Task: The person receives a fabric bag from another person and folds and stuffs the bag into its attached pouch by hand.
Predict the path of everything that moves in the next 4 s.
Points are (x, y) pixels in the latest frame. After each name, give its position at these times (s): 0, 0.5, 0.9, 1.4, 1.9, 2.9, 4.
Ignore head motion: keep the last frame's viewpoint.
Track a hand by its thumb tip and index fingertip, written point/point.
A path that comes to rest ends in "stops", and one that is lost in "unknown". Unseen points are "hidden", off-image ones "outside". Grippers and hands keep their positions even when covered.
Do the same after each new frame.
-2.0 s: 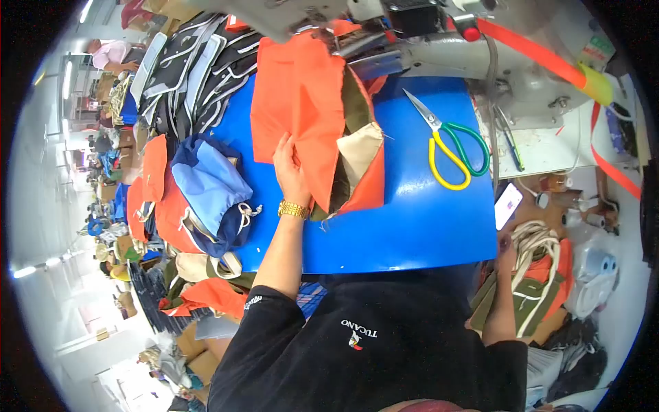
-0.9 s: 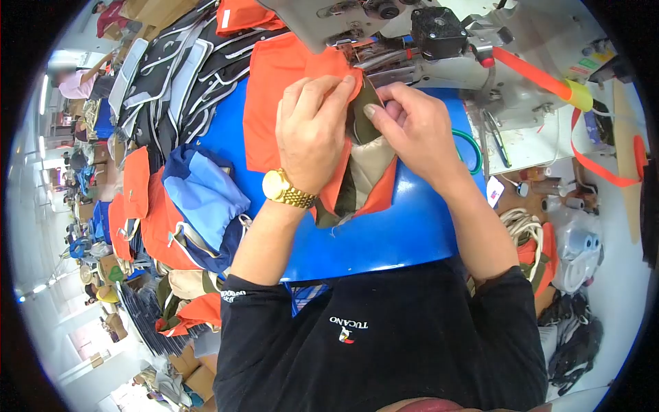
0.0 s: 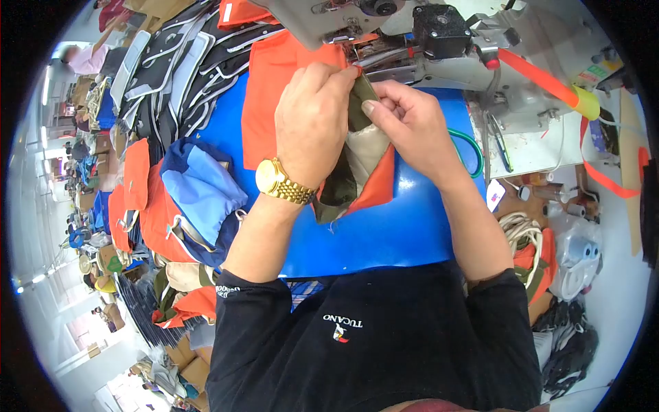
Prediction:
inside-out bag with orange lining: (307, 113) (305, 115) (301, 119) (302, 130) (301, 133) (308, 128) (321, 161)
left hand: (343, 91)/(354, 68) (337, 102)/(347, 85) (343, 98)/(353, 79) (358, 129)/(360, 98) (317, 126)/(326, 106) (360, 114)/(362, 93) (351, 219)/(360, 204)
right hand: (369, 107)/(367, 97) (369, 110)/(373, 106) (373, 101)/(371, 94) (391, 123)/(391, 98) (417, 169)/(409, 153) (369, 96)/(354, 91) (390, 228)/(384, 218)

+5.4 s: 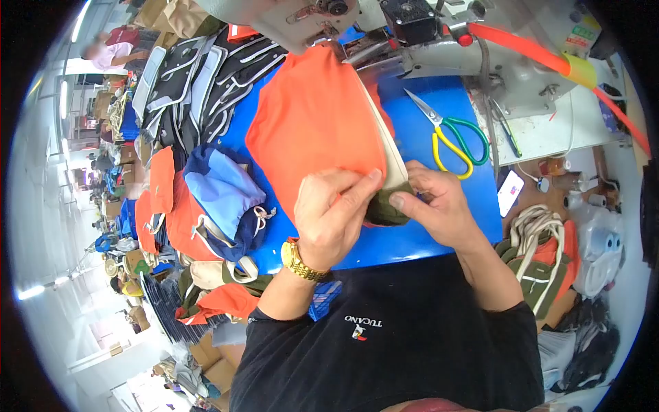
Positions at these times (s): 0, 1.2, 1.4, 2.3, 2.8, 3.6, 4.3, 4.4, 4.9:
inside-out bag with orange lining: (319, 129) (285, 141) (287, 143) (295, 130) (319, 112) (321, 109) stops
left hand: (365, 190)/(377, 174) outside outside (113, 339)/(96, 291) (192, 216)/(194, 187) (197, 198)/(207, 183) (221, 203)/(222, 176) (222, 205)/(220, 177) (226, 198)/(221, 174)
right hand: (395, 202)/(388, 191) (370, 140)/(364, 133) (370, 140)/(365, 132) (379, 139)/(373, 131) (406, 123)/(405, 122) (397, 132)/(401, 126) (385, 132)/(392, 122) (384, 133)/(391, 122) (378, 134)/(387, 121)

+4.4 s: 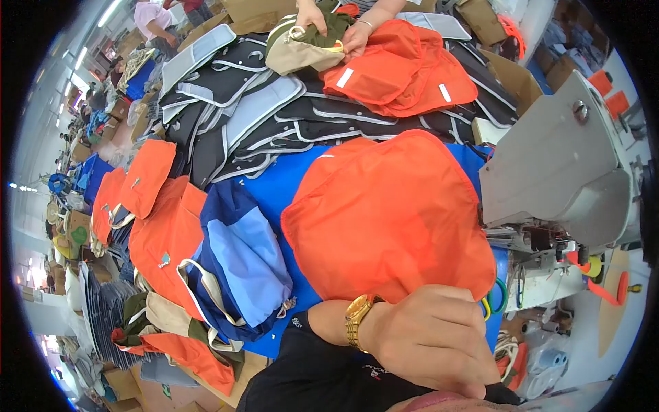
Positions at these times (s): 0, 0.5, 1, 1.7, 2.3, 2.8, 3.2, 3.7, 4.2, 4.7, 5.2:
olive green and orange bag with cream straps: (306, 41) (306, 41) (306, 41) (318, 35) (294, 20) (284, 56) (320, 117) (320, 117) (320, 117) (320, 117) (296, 102)
left hand: (477, 394)/(485, 373) (483, 389)/(485, 371) (399, 138)/(396, 137) (319, 34)/(306, 53) (247, 31)/(252, 28) (240, 62)/(249, 61) (348, 196)/(342, 185) (352, 234)/(349, 223) (351, 233)/(350, 223) (394, 277)/(393, 262) (290, 148)/(271, 158)
right hand: (447, 276)/(452, 266) (442, 275)/(450, 264) (441, 274)/(451, 262) (449, 273)/(448, 265) (445, 275)/(448, 267) (447, 273)/(450, 267) (447, 274)/(450, 265) (445, 275)/(452, 269) (441, 278)/(449, 267) (473, 272)/(475, 259) (455, 298)/(455, 290)

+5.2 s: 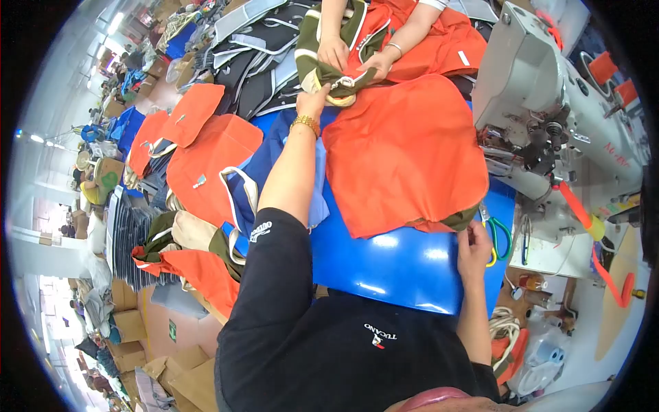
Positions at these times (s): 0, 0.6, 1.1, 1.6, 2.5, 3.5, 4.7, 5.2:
olive green and orange bag with cream straps: (338, 51) (333, 54) (333, 54) (335, 52) (335, 50) (325, 32) (262, 96) (262, 96)
left hand: (330, 87)/(313, 96) (314, 74)/(324, 84) (333, 83)/(332, 88) (328, 84)/(329, 84) (326, 81)/(328, 80) (286, 38)/(285, 34) (448, 219)/(454, 197) (452, 196)/(476, 193)
right hand: (461, 229)/(463, 222) (457, 228)/(462, 230) (457, 229)/(461, 231) (457, 230)/(461, 231) (458, 229)/(462, 232) (458, 231)/(461, 232) (476, 231)/(481, 216) (467, 212)/(469, 200)

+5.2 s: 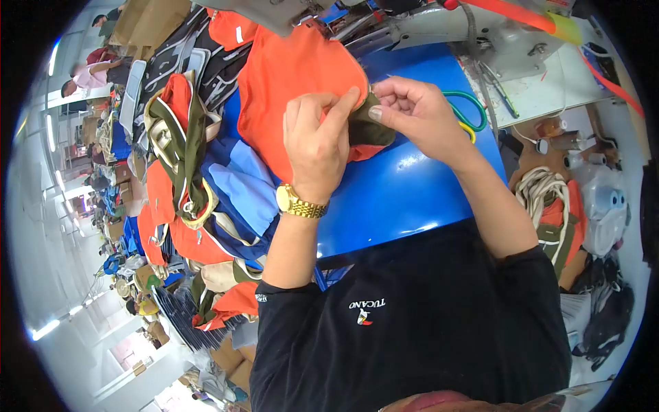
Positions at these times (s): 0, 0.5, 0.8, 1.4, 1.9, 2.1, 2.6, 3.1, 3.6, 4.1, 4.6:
inside-out bag with orange lining: (307, 98) (301, 97) (301, 95) (289, 93) (287, 95) (285, 91) (285, 89) (293, 85) (325, 137) (324, 132) (340, 146)
left hand: (340, 111)/(356, 90) (343, 108)/(352, 86) (346, 106)/(355, 84) (324, 65)/(330, 44) (325, 74)/(332, 51) (324, 62)/(328, 45) (331, 68)/(329, 52) (346, 122)/(304, 98) (414, 218)/(396, 225) (410, 226)/(393, 212) (307, 32)/(309, 39)
right hand: (371, 114)/(369, 98) (369, 108)/(372, 107) (372, 109)/(369, 106) (348, 70)/(341, 66) (351, 72)/(343, 67) (349, 68)/(340, 62) (358, 79)/(360, 80) (355, 67)/(349, 69) (345, 73)/(332, 74) (361, 111)/(357, 97) (370, 133)/(364, 115)

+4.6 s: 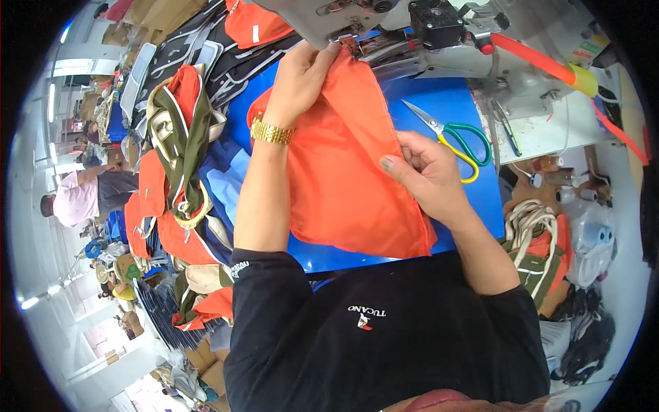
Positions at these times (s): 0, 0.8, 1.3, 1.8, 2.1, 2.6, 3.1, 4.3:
inside-out bag with orange lining: (345, 165) (344, 161) (343, 150) (341, 140) (341, 139) (346, 136) (340, 134) (321, 113)
left hand: (335, 47)/(335, 54) (330, 35)/(330, 33) (315, 31)/(315, 16) (319, 27)/(323, 17) (336, 37)/(345, 25) (332, 32)/(340, 21) (330, 35)/(339, 21) (318, 6)/outside
right hand: (385, 161)/(381, 142) (401, 178)/(399, 167) (402, 150)/(399, 152) (421, 143)/(414, 135) (405, 138)/(405, 138) (468, 92)/(456, 94) (425, 115)/(428, 116) (382, 101)/(380, 110)

